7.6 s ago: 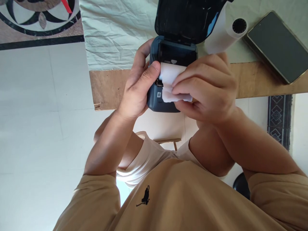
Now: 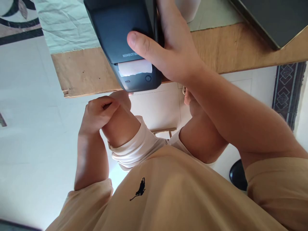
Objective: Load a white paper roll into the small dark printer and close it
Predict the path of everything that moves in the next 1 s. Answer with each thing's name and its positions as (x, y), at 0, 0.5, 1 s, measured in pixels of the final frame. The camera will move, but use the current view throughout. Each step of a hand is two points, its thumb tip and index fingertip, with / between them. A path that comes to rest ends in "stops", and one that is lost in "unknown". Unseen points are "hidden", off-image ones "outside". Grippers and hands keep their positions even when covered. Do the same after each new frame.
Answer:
left hand: (116, 105)/(120, 107) (109, 100)/(115, 103) (101, 102)/(108, 101)

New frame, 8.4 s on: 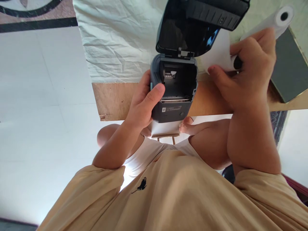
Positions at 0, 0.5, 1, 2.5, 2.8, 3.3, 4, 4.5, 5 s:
small dark label printer: (175, 82) (176, 81) (176, 81) (172, 83) (169, 84) (170, 81) (175, 85) (174, 85) (173, 86)
thin white paper roll with wide black core: (225, 62) (226, 55) (228, 55) (188, 71) (178, 77) (172, 89) (180, 105) (175, 106) (174, 105)
left hand: (159, 79)/(166, 75) (158, 80)/(169, 73) (158, 80)/(168, 73) (161, 83)/(168, 73) (162, 90)/(167, 74) (164, 98)/(154, 56) (172, 110)/(155, 55) (166, 94)/(161, 68) (164, 94)/(162, 70)
right hand: (210, 69)/(221, 61) (211, 68)/(217, 48) (221, 71)/(236, 23) (187, 80)/(193, 76) (185, 83)/(184, 80) (171, 111)/(176, 105) unknown

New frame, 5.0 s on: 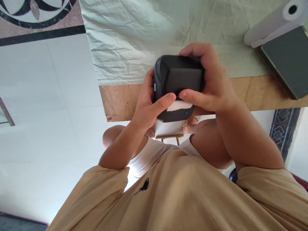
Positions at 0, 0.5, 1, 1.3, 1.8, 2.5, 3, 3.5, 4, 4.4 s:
thin white paper roll with wide black core: (180, 105) (179, 104) (178, 102) (178, 104) (179, 104) (178, 106) (173, 106) (177, 105) (178, 103) (182, 92)
left hand: (169, 94)/(167, 71) (168, 93)/(167, 71) (152, 72)/(170, 62) (138, 77)/(169, 73) (135, 76)/(172, 72) (143, 75)/(166, 79) (147, 73)/(165, 76) (157, 78)/(167, 73) (163, 82)/(170, 78) (173, 87)/(173, 79)
right hand: (179, 101)/(179, 61) (181, 98)/(177, 62) (182, 96)/(181, 55) (182, 97)/(181, 56) (182, 98)/(181, 57) (180, 100)/(179, 59) (178, 113)/(180, 57) (177, 99)/(177, 55) (190, 94)/(188, 49) unknown

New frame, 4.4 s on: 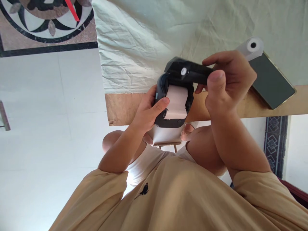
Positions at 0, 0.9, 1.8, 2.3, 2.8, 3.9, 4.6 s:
small dark label printer: (174, 95) (174, 92) (172, 92) (172, 92) (172, 93) (173, 92) (167, 88)
thin white paper roll with wide black core: (177, 101) (175, 98) (227, 79) (222, 73) (207, 73) (204, 73) (195, 70)
left hand: (169, 97)/(170, 90) (167, 94)/(169, 89) (161, 92)/(165, 89) (162, 91)/(167, 87) (161, 93)/(166, 88) (162, 92)/(167, 86) (155, 89)/(160, 84)

